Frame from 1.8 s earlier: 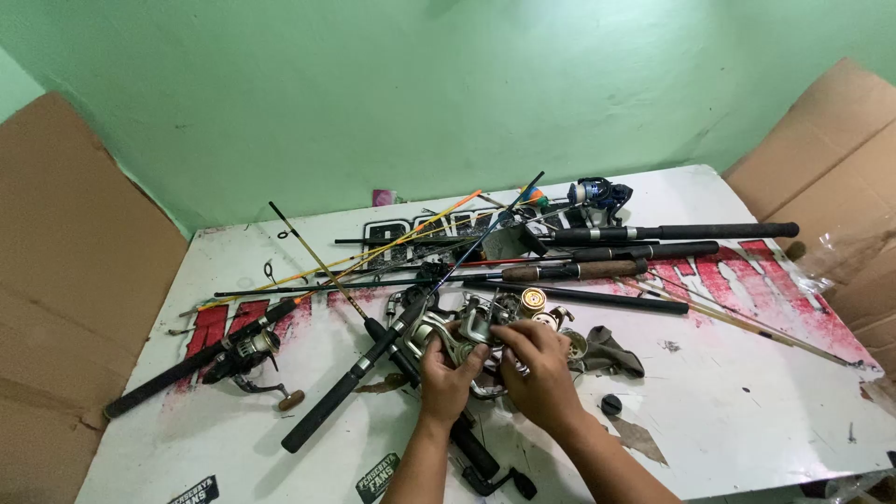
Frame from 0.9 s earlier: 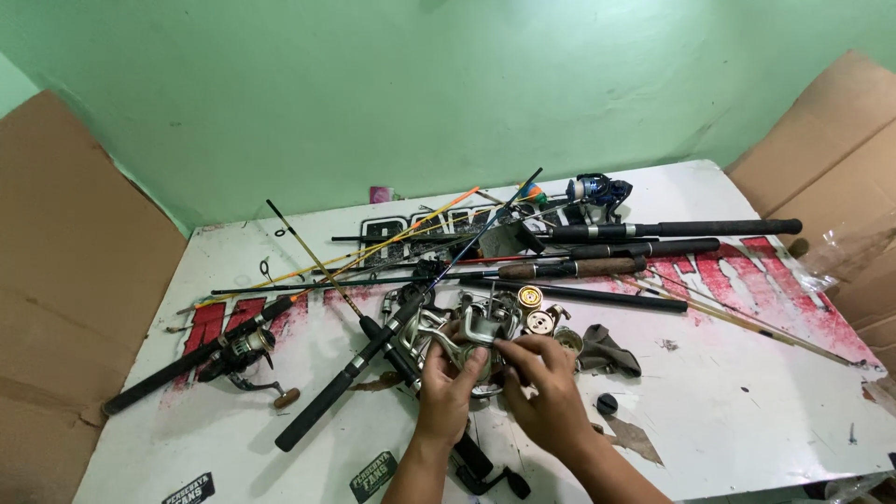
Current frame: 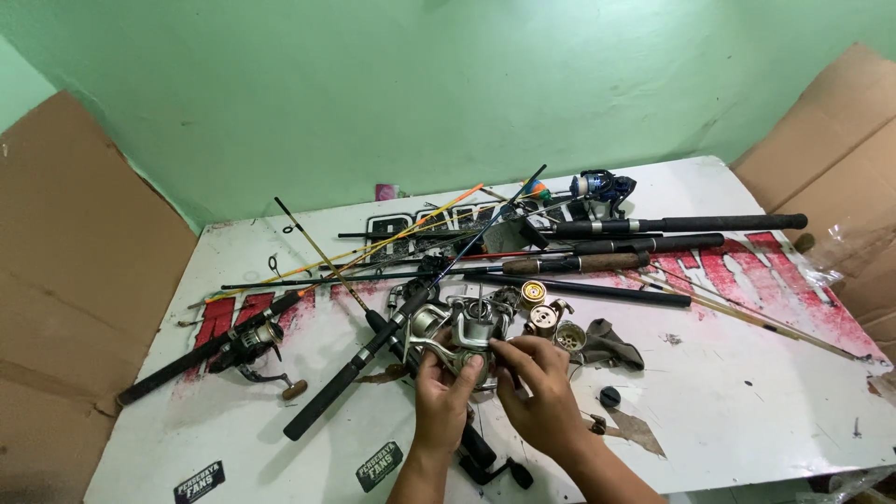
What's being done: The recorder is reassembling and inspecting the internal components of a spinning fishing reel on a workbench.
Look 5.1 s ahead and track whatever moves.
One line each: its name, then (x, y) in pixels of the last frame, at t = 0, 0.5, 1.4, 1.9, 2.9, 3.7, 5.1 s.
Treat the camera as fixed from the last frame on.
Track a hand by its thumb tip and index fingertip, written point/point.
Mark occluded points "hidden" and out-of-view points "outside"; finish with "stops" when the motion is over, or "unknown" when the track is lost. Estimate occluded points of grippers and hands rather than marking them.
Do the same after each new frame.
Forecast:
right hand: (501, 374)/(493, 344) (507, 385)/(497, 355) (508, 371)/(492, 336) (507, 368)/(492, 336) (501, 368)/(485, 330) stops

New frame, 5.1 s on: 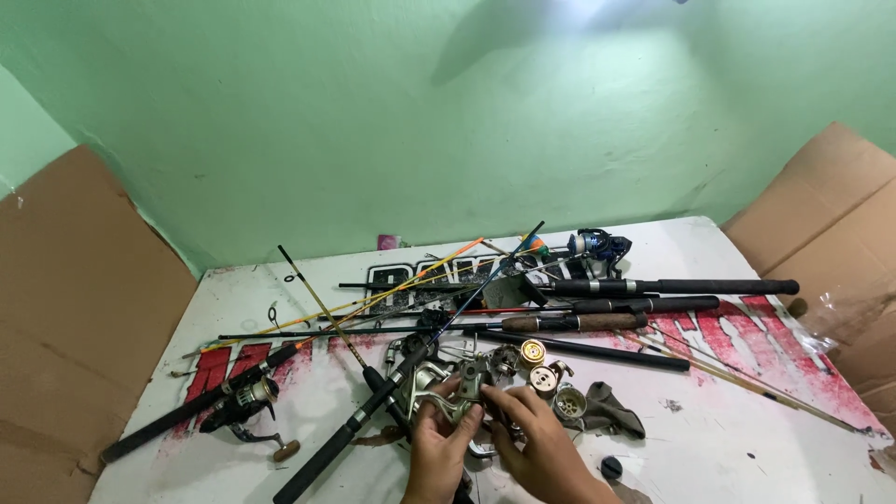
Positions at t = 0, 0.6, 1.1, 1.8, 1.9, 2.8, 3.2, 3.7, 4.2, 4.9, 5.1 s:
left hand: (477, 414)/(462, 382) (450, 399)/(462, 392) (467, 409)/(448, 368) (461, 410)/(450, 394) (461, 410)/(450, 396) (454, 409)/(453, 397) (453, 409)/(447, 383) (459, 413)/(453, 394) (456, 400)/(463, 385) (462, 398)/(462, 380) (463, 393)/(456, 363)

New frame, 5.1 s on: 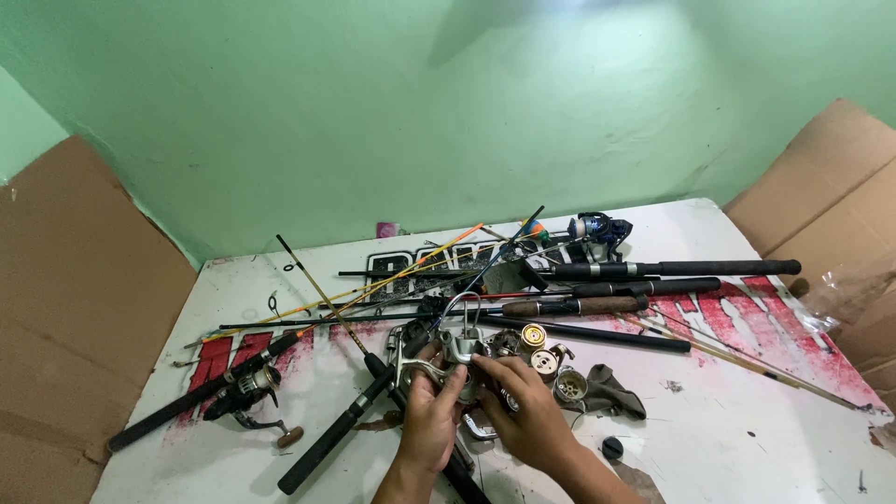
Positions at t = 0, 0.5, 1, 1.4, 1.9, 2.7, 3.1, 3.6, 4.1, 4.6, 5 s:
silver spinning reel body without spool: (461, 364) (464, 366) (465, 370) (464, 374) (464, 384) stops
left hand: (460, 371)/(453, 343) (466, 376)/(454, 348) (460, 377)/(453, 354) (446, 372)/(460, 357) (451, 376)/(467, 374) (456, 382)/(460, 375) (460, 383)/(461, 355) (460, 386)/(456, 360) stops
right hand: (486, 396)/(476, 360) (489, 393)/(478, 359) (492, 392)/(480, 364) (493, 390)/(482, 366) (491, 394)/(478, 369) (494, 389)/(484, 365) (487, 401)/(476, 383) stops

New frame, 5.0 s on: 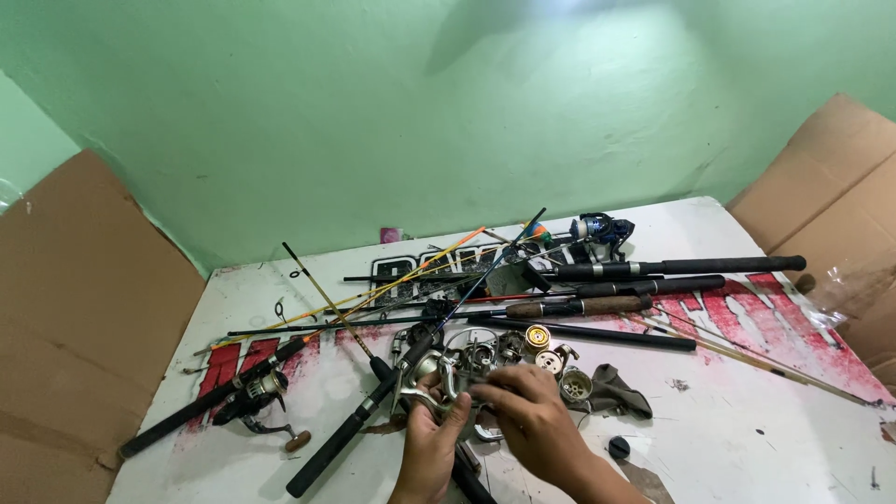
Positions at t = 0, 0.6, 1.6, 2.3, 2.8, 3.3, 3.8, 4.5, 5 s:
silver spinning reel body without spool: (462, 392) (461, 393) (457, 385) (461, 387) (459, 385) (468, 376) (480, 369) (472, 388) (451, 379)
left hand: (462, 399)/(451, 373) (459, 398)/(444, 371) (452, 394)/(444, 364) (445, 389)/(451, 368) (454, 391)/(453, 373) (464, 393)/(461, 353) (456, 387)/(465, 363) (465, 406)/(477, 385) (456, 392)/(448, 367)
right hand: (497, 405)/(476, 391) (489, 403)/(479, 401) (484, 404)/(473, 394) (486, 396)/(477, 377) (482, 400)/(475, 377) (490, 381)/(486, 362) (503, 369)/(502, 355) (483, 393)/(485, 359) (500, 381)/(497, 359)

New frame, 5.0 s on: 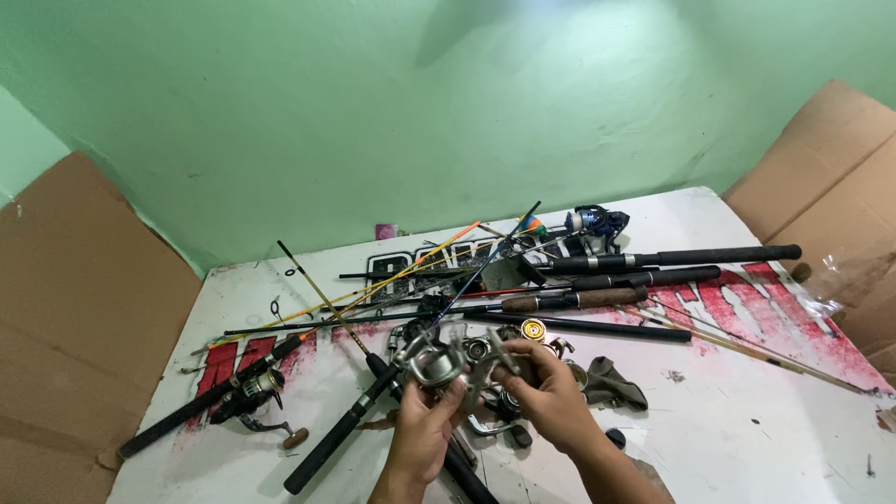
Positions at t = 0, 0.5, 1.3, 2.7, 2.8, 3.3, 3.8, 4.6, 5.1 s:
silver spinning reel body without spool: (451, 372) (437, 367) (459, 361) (466, 359) (465, 356) (464, 363) stops
left hand: (455, 386)/(448, 362) (436, 379)/(435, 355) (465, 392)/(456, 361) (463, 382)/(451, 349) (462, 380)/(451, 351) (460, 387)/(453, 352) (458, 392)/(449, 360) stops
right hand: (498, 374)/(495, 352) (541, 359)/(526, 323) (493, 381)/(489, 360) (507, 371)/(493, 349) (496, 378)/(485, 353) (496, 383)/(485, 363) (502, 376)/(489, 361) (497, 378)/(486, 369) (493, 382)/(482, 370)

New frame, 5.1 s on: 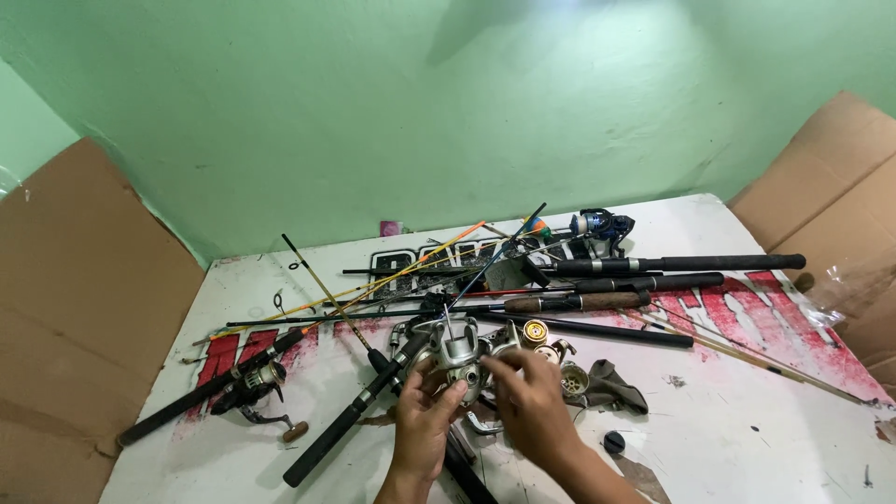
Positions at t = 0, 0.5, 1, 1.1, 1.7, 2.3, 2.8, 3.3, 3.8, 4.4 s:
right hand: (494, 376)/(483, 364) (495, 380)/(483, 366) (488, 388)/(482, 364) (498, 377)/(489, 363) (489, 385)/(483, 364) (496, 374)/(491, 354) (501, 374)/(495, 349) (508, 367)/(502, 349) (520, 371)/(510, 350) (510, 375)/(499, 357)

